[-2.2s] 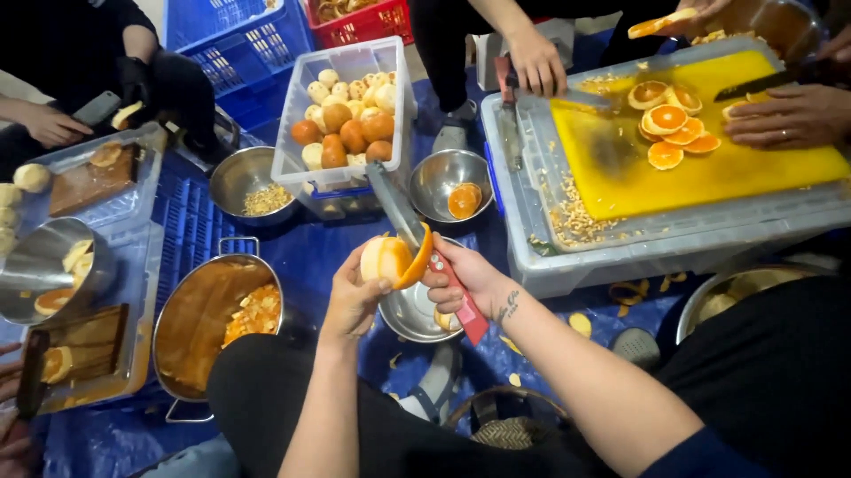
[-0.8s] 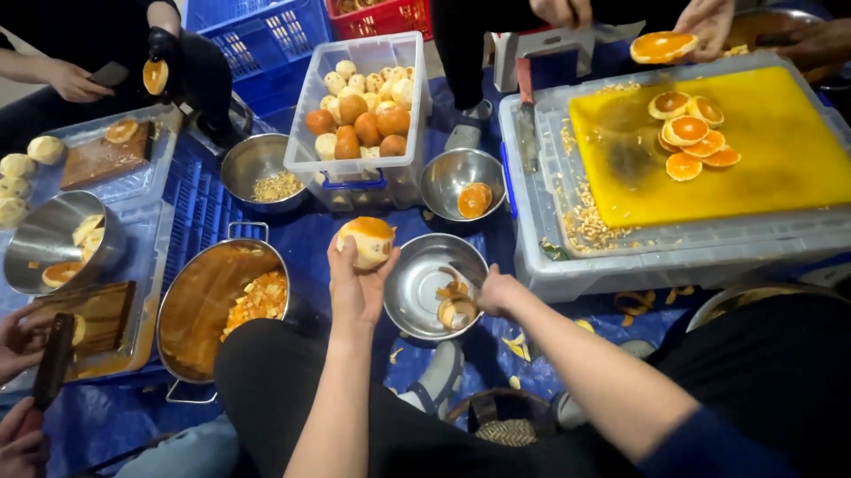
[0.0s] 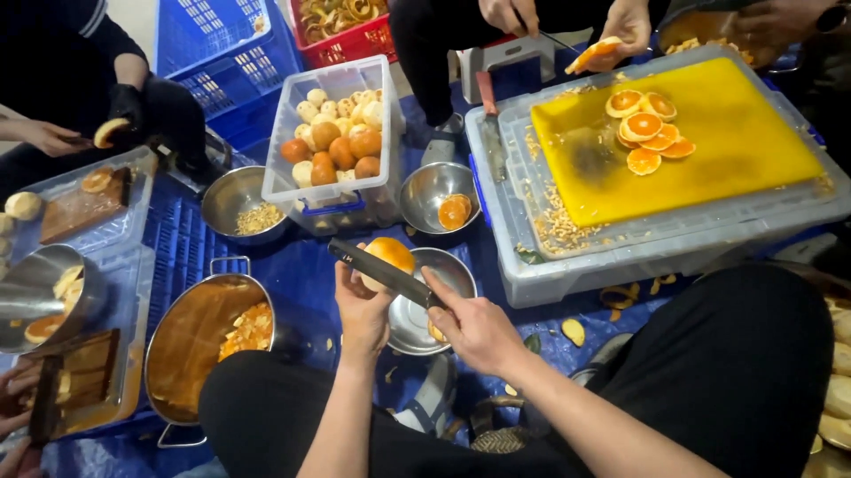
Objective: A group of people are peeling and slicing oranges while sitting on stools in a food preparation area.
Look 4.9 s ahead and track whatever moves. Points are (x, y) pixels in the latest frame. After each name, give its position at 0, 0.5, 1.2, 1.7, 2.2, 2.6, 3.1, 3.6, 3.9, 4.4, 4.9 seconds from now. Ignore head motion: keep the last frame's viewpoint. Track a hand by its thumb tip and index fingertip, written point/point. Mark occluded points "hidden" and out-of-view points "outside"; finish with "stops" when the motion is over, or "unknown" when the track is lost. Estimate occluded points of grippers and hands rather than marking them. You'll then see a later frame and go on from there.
knife with red handle: (399, 279) (396, 277) (399, 282) (372, 261) (433, 290) (384, 281) (384, 271) (395, 288) (391, 288) (391, 291) (404, 290)
orange: (386, 263) (381, 267) (355, 275) (372, 284) (359, 277) (370, 271) (366, 274) (352, 277) (353, 279) (355, 290) (372, 295)
curled strip of orange peel: hidden hidden hidden hidden hidden hidden (389, 256) (366, 262) (363, 268) (365, 286) (388, 298)
left hand: (404, 284)/(362, 248) (404, 287)/(356, 258) (364, 279)/(344, 256) (368, 286)/(363, 265) (348, 280)/(346, 262) (389, 290)/(343, 262) (376, 286)/(342, 263) (328, 284)/(348, 248) (322, 281)/(350, 249) (320, 288)/(371, 250) (323, 289)/(398, 265)
right hand: (434, 312)/(422, 272) (432, 308)/(421, 269) (429, 306)/(418, 275) (412, 291)/(403, 267) (418, 278)/(419, 265) (410, 310)/(401, 274) (411, 308)/(406, 263) (421, 317)/(413, 270) (420, 319)/(413, 268) (424, 316)/(412, 262) (447, 313)/(423, 261)

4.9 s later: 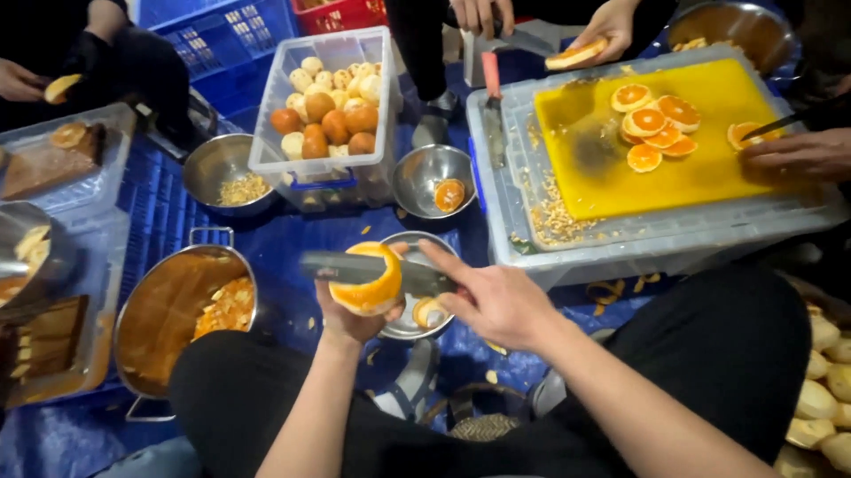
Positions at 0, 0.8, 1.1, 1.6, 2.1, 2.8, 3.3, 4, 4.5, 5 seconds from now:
knife with red handle: (399, 275) (382, 238) (426, 233) (595, 232) (625, 230) (621, 217) (588, 201) (526, 212) (560, 248) (534, 203)
orange: (364, 279) (383, 284) (346, 265) (497, 202) (597, 181) (599, 176) (567, 174) (507, 193) (501, 181) (521, 169)
curled strip of orange peel: (376, 283) (445, 345) (493, 342) stops
left hand: (313, 270)/(393, 249) (357, 266)/(393, 265) (324, 253)/(345, 254) (515, 224)/(492, 187) (599, 203)/(592, 162) (606, 199)/(596, 163) (570, 198)/(570, 165) (515, 217)/(515, 180) (516, 206)/(495, 154) (538, 189)/(527, 158)
right hand: (443, 302)/(420, 246) (422, 259)/(394, 235) (436, 260)/(439, 228) (603, 275)/(617, 246) (627, 251)/(633, 260) (625, 250)/(629, 254) (608, 246)/(621, 201) (549, 244)/(558, 193) (561, 204)/(544, 196) (556, 232)/(561, 184)

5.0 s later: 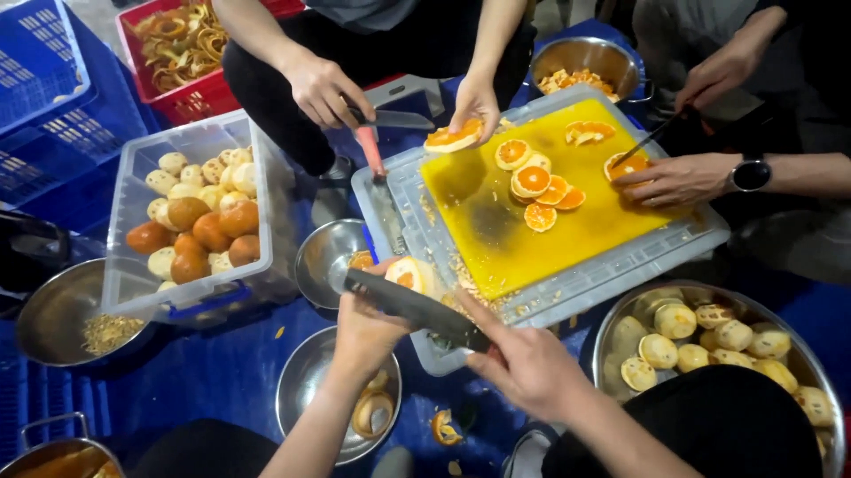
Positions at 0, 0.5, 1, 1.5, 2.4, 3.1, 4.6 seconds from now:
knife with red handle: (436, 317) (441, 315) (444, 305) (448, 296) (501, 299) (514, 292) (537, 291)
orange: (411, 283) (424, 288) (432, 290) (443, 316) (444, 333) (385, 260) (489, 253)
left hand: (434, 307)/(416, 264) (448, 330)/(421, 266) (446, 335)/(429, 260) (449, 347)/(438, 270) (457, 378)/(436, 300) (404, 266)/(360, 238) (498, 263)/(481, 238)
right hand: (467, 351)/(461, 284) (471, 355)/(470, 288) (488, 348)/(483, 277) (495, 336)/(486, 263) (491, 266)/(490, 309) (531, 331)/(521, 278) (549, 326)/(552, 320)

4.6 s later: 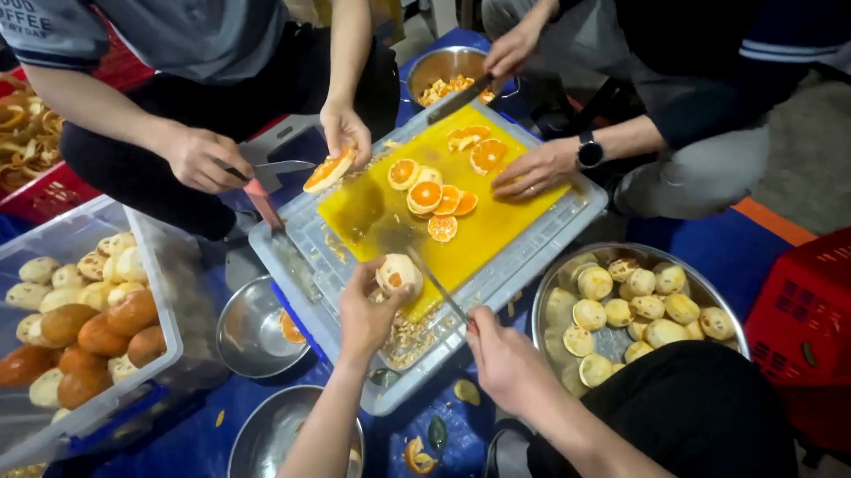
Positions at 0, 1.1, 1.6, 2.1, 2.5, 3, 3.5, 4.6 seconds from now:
knife with red handle: (449, 303) (438, 295) (434, 307) (424, 301) (418, 297) (416, 301) (432, 297) (423, 291)
right hand: (468, 334)/(471, 326) (449, 319)/(454, 320) (452, 341)/(457, 337) (440, 331)/(442, 318) (442, 332)/(433, 311) (431, 335)/(435, 318) (453, 333)/(450, 320) (452, 332)/(451, 313)

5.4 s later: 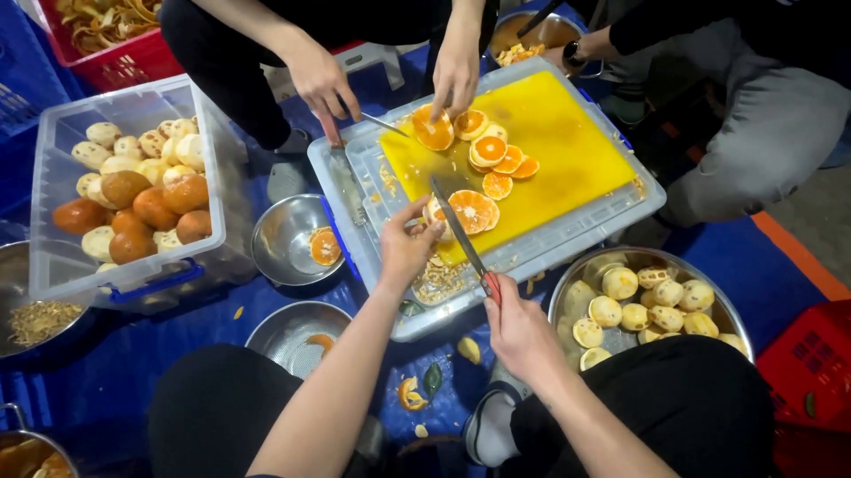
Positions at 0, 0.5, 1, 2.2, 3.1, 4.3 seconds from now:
knife with red handle: (465, 242) (457, 235) (454, 255) (470, 234) (550, 263) (541, 270)
orange: (440, 216) (437, 215) (437, 218) (401, 233) (459, 169) (468, 144)
left hand: (443, 223)/(428, 197) (445, 224)/(426, 199) (440, 227)/(423, 205) (408, 240)/(386, 214) (461, 164)/(447, 150) (487, 223)/(499, 197)
right hand: (489, 301)/(488, 283) (478, 289)/(479, 280) (465, 301)/(469, 290) (490, 286)/(484, 268) (572, 304)/(566, 281) (560, 317)/(558, 296)

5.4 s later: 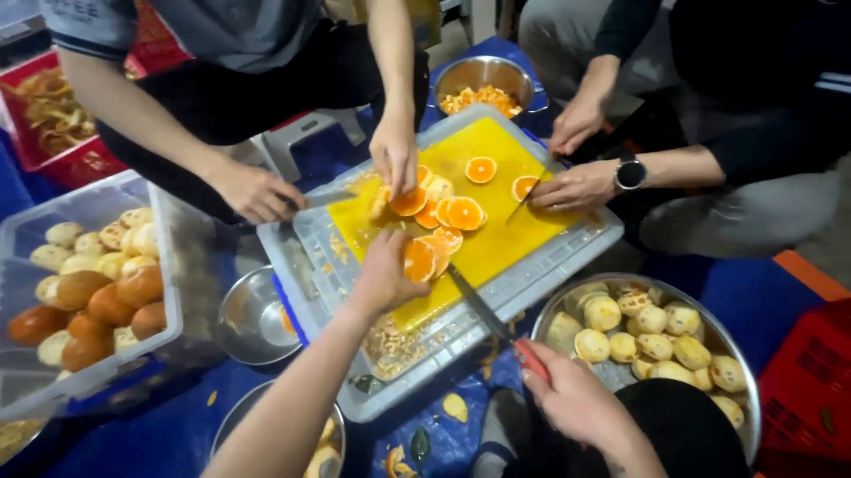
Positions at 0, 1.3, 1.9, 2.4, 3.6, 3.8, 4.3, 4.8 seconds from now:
knife with red handle: (495, 323) (472, 335) (482, 335) (552, 339) (570, 330) (572, 328) (450, 312) (401, 293)
small orange slice: (432, 258) (257, 310) stops
large orange slice: (424, 259) (446, 206) stops
large orange slice: (416, 260) (460, 208) stops
peeled pale yellow citrus fruit: hidden hidden hidden hidden (574, 323) (525, 355) (304, 288) (282, 283)
left hand: (431, 286)/(417, 237) (268, 349)/(255, 350) (320, 446)/(321, 416) (323, 430)/(297, 417) (591, 331)/(604, 326) (541, 375)/(517, 327) (329, 297)/(292, 279) (291, 288)/(265, 276)
right hand: (523, 368)/(521, 338) (503, 378)/(496, 348) (517, 394)/(510, 354) (588, 404)/(586, 359) unknown

